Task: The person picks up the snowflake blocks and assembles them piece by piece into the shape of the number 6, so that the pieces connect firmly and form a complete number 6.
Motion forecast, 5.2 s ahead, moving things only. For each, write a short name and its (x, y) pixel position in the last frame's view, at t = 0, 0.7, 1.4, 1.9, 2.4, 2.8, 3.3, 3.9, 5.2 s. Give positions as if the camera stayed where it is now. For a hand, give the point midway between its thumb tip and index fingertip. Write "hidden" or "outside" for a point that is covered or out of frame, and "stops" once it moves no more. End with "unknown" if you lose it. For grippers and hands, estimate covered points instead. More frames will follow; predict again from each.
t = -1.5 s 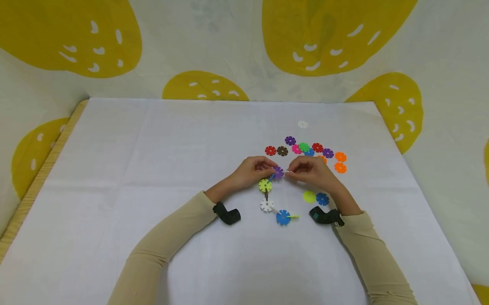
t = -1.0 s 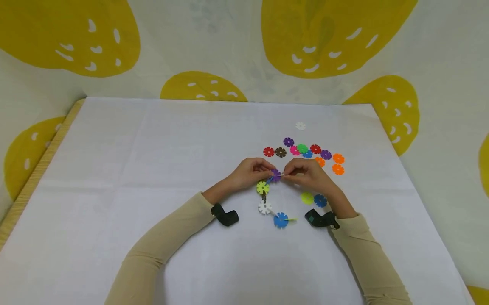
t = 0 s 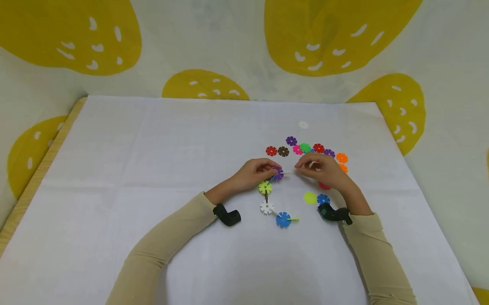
multicolored chain of snowflake blocks: (266, 191) (266, 192) (265, 189) (265, 189) (267, 189) (266, 190) (266, 191) (262, 197) (260, 202)
white snowflake block: (287, 173) (287, 173) (285, 170) (285, 169) (285, 168) (285, 168) (283, 170) (274, 173) (271, 177)
orange snowflake block: (322, 160) (322, 160) (322, 160) (321, 162) (304, 164) (295, 166) (290, 168) (284, 168) (279, 175)
right hand: (303, 171) (322, 160) (327, 159) (326, 159) (310, 159) (300, 162) (296, 164) (293, 165) (311, 194)

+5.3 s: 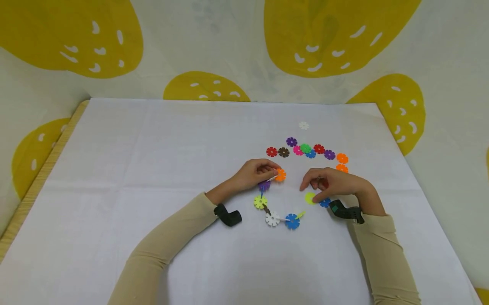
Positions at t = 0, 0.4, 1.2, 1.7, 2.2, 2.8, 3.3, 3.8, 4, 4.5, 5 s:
orange snowflake block: (280, 175) (280, 175) (279, 174) (279, 174) (278, 174) (277, 173) (278, 174) (278, 174) (278, 173) (275, 166) (273, 164)
neon yellow snowflake block: (309, 197) (304, 188) (291, 176) (287, 174) (285, 173) (288, 172) (287, 172) (287, 172) (287, 172) (284, 164) (282, 161)
green snowflake block: (306, 148) (306, 148) (306, 148) (306, 148) (306, 148) (306, 148) (306, 148) (304, 148) (305, 150) (301, 158) (293, 163)
left hand: (284, 172) (283, 172) (283, 171) (282, 170) (282, 171) (283, 170) (283, 171) (283, 171) (283, 170) (280, 164) (277, 162)
right hand: (312, 196) (309, 188) (300, 177) (294, 177) (292, 175) (303, 169) (313, 153) (310, 149) (312, 150) (310, 153) (301, 158)

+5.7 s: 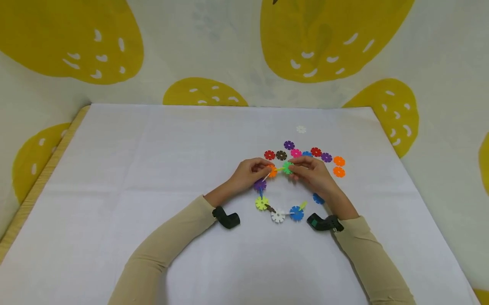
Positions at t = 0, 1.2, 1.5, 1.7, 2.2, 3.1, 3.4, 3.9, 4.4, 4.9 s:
multicolored chain of snowflake blocks: (262, 203) (263, 215) (263, 219) stops
white snowflake block: (266, 177) (260, 188) (258, 192) stops
orange snowflake block: (272, 171) (265, 181) (262, 185) stops
neon yellow snowflake block: (280, 169) (273, 175) (269, 178) stops
green snowflake block: (287, 169) (280, 171) (277, 174) stops
white snowflake block: hidden hidden hidden hidden hidden (318, 174) (310, 173) (295, 173) (287, 176) (284, 178)
right hand: (295, 165) (287, 168) (285, 171) (288, 171) (309, 172) (320, 174) (318, 172) (304, 172) (296, 178) (291, 181)

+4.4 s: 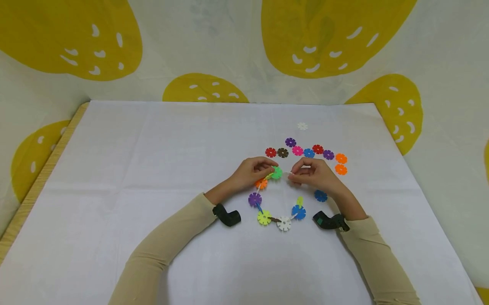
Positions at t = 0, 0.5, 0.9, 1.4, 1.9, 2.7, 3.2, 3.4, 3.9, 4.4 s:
blue snowflake block: (321, 196) (321, 196) (321, 196) (321, 196) (321, 196) (314, 186) (306, 179) (300, 178) (294, 175) (290, 176)
right hand: (297, 176) (292, 179) (293, 177) (304, 174) (317, 186) (318, 188) (309, 179) (304, 176) (300, 171) (295, 172)

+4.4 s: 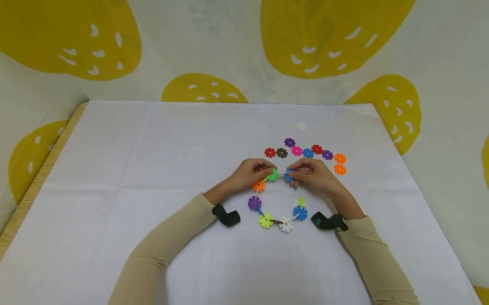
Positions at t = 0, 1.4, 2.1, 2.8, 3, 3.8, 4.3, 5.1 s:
multicolored chain of snowflake blocks: (266, 220) (269, 226) (271, 229) stops
white snowflake block: (257, 194) (253, 201) (252, 207) stops
orange snowflake block: (259, 186) (252, 192) (250, 198) stops
neon yellow snowflake block: (265, 179) (258, 184) (254, 189) stops
green snowflake block: (273, 175) (265, 181) (260, 184) (260, 185) (260, 184) (260, 181) stops
white snowflake block: (282, 175) (273, 176) (268, 179) (268, 179) (268, 179) (268, 174) stops
blue snowflake block: (290, 176) (282, 174) (276, 177) (276, 177) (276, 177) (275, 170) stops
pink snowflake block: (296, 151) (296, 151) (296, 151) (296, 151) (297, 154) (287, 172) (284, 173) (280, 172)
right hand: (295, 172) (292, 170) (300, 154) (302, 151) (304, 153) (295, 169) (290, 175) (288, 175)

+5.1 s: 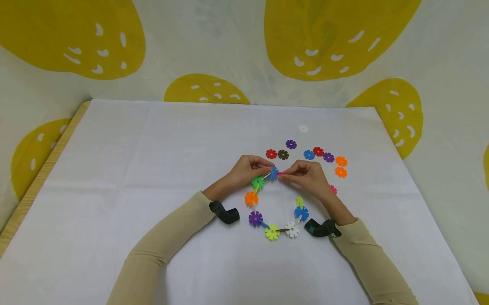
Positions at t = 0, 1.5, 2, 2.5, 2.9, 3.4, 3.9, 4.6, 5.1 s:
multicolored chain of snowflake blocks: (272, 232) (273, 233) (273, 233) (273, 233) (273, 233) (274, 234) (274, 234) (286, 226) (298, 220)
white snowflake block: (253, 208) (253, 212) (253, 211) (253, 211) (254, 211) (254, 212) (254, 211) (260, 212) (271, 220)
orange snowflake block: (251, 198) (251, 202) (251, 202) (251, 201) (251, 201) (252, 202) (252, 202) (255, 203) (263, 214)
neon yellow snowflake block: (255, 190) (255, 193) (255, 193) (255, 193) (255, 193) (254, 193) (254, 193) (255, 194) (260, 205)
green snowflake block: (258, 182) (258, 185) (258, 186) (258, 185) (258, 184) (257, 185) (257, 186) (257, 185) (257, 195)
white snowflake block: (267, 176) (267, 179) (266, 179) (266, 178) (266, 178) (265, 179) (265, 179) (264, 177) (261, 188)
blue snowflake block: (274, 173) (273, 176) (274, 176) (274, 176) (272, 175) (272, 176) (272, 176) (270, 175) (264, 182)
brown snowflake block: (283, 154) (284, 159) (289, 169) (292, 178) (289, 178) (288, 177) (286, 176) (285, 172) (278, 175)
right hand: (289, 177) (291, 160) (293, 167) (299, 174) (297, 175) (295, 174) (296, 175) (299, 188) (293, 182)

